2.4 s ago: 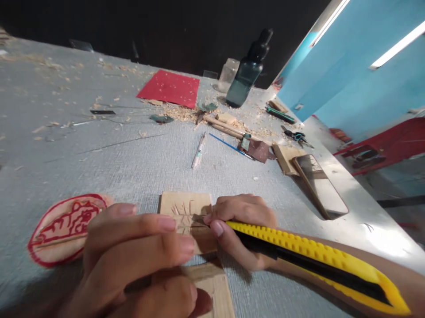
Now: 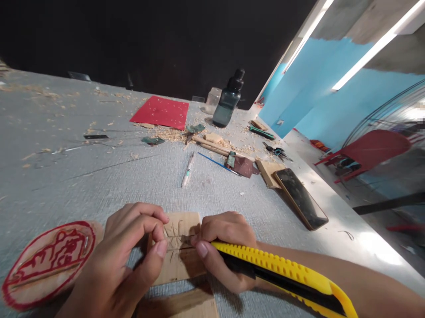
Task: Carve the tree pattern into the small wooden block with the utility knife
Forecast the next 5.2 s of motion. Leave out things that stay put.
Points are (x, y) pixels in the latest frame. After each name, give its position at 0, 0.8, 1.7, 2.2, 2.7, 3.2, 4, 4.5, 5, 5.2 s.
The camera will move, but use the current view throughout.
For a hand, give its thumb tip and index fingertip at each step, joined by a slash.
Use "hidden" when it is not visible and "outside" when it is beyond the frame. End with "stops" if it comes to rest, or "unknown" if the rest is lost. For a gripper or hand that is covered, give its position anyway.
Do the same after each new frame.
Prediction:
yellow and black utility knife: (276, 271) (270, 269) (263, 282) (273, 261) (271, 272) (268, 271) (269, 258) (269, 262) (265, 260) (264, 259)
left hand: (156, 237)/(156, 242) (159, 232)/(155, 236) (163, 238)/(165, 231) (165, 238)/(164, 240) (164, 236)/(164, 239) (165, 239)/(164, 243) (181, 254)/(176, 233) (177, 263)/(178, 228) stops
right hand: (200, 251)/(204, 258) (199, 253)/(203, 256) (199, 258)/(203, 267) (199, 245)/(205, 256) (197, 251)/(200, 259) (197, 249)/(191, 254) (198, 237)/(210, 253) (197, 240)/(216, 258) (196, 239)/(215, 255) (196, 242)/(208, 253)

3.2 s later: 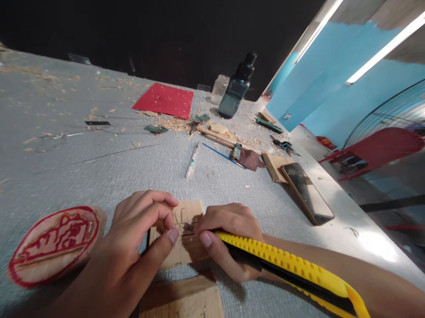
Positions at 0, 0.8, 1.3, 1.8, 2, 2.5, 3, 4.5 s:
yellow and black utility knife: (279, 264) (279, 251) (279, 256) (275, 253) (274, 252) (274, 256) (278, 261) (253, 263)
left hand: (169, 227)/(168, 231) (185, 242)/(180, 222) (180, 251)/(182, 217) (180, 252)/(183, 216) (181, 252)/(183, 216) (181, 253)/(174, 229) (181, 252)/(170, 232) (183, 250)/(171, 220)
right hand: (203, 239)/(197, 243) (203, 227)/(215, 243) (203, 230)/(222, 249) (202, 229)/(220, 246) (201, 232)/(213, 244) (201, 234)/(201, 234) (201, 233)/(205, 245) (196, 239)/(194, 246)

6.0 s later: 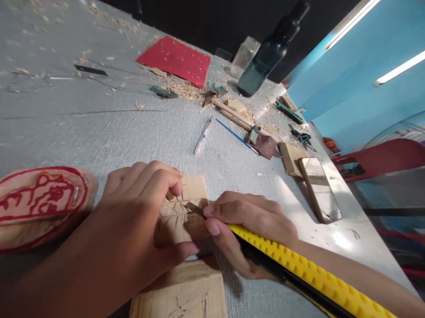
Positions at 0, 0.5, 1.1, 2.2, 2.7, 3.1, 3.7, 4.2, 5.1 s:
yellow and black utility knife: hidden (271, 272) (304, 256) (293, 261) (309, 247) (305, 253) (298, 262) (307, 255) (302, 262)
left hand: (186, 229)/(179, 195) (180, 224)/(178, 187) (186, 234)/(181, 193) (187, 232)/(182, 194) (184, 232)/(184, 192) (185, 225)/(183, 195) (181, 229)/(186, 204) (176, 228)/(191, 200) (174, 230)/(191, 202)

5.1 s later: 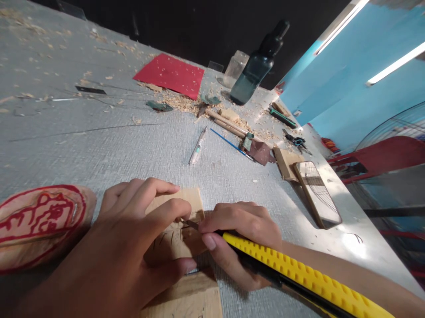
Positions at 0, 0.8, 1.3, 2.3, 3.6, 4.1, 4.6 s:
yellow and black utility knife: (289, 272) (289, 269) (282, 276) (293, 266) (320, 248) hidden hidden
left hand: (171, 242)/(186, 213) (176, 240)/(188, 214) (171, 240)/(187, 216) (179, 243)/(189, 213) (181, 240)/(187, 212) (179, 243)/(179, 205) (180, 242)/(181, 202)
right hand: (206, 240)/(201, 241) (207, 241)/(207, 243) (208, 244)/(206, 251) (206, 236)/(209, 239) (176, 277)/(195, 201) unknown

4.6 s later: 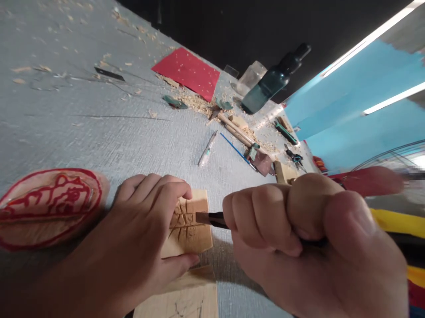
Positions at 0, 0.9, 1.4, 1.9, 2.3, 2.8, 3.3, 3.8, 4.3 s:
yellow and black utility knife: hidden (300, 282) (289, 300) outside outside hidden hidden outside hidden
small wooden block with carved tree pattern: (185, 222) (186, 222) (185, 222) (186, 220) (186, 218) (183, 225) (177, 227) stops
left hand: (184, 238)/(194, 202) (190, 244)/(193, 201) (182, 236)/(192, 203) (181, 236)/(187, 198) (178, 235)/(187, 196) (198, 252)/(190, 209) outside (199, 310)/outside (193, 303)/outside

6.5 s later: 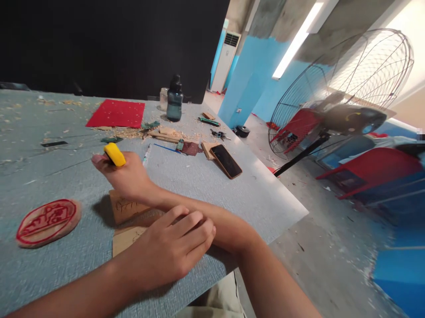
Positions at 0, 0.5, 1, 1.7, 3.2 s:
yellow and black utility knife: hidden hidden (102, 162) (112, 162) (108, 162)
left hand: (202, 239)/(214, 229) (208, 251)/(226, 238) (218, 251)/(226, 239) (227, 250)/(224, 246) (224, 247)/(241, 239)

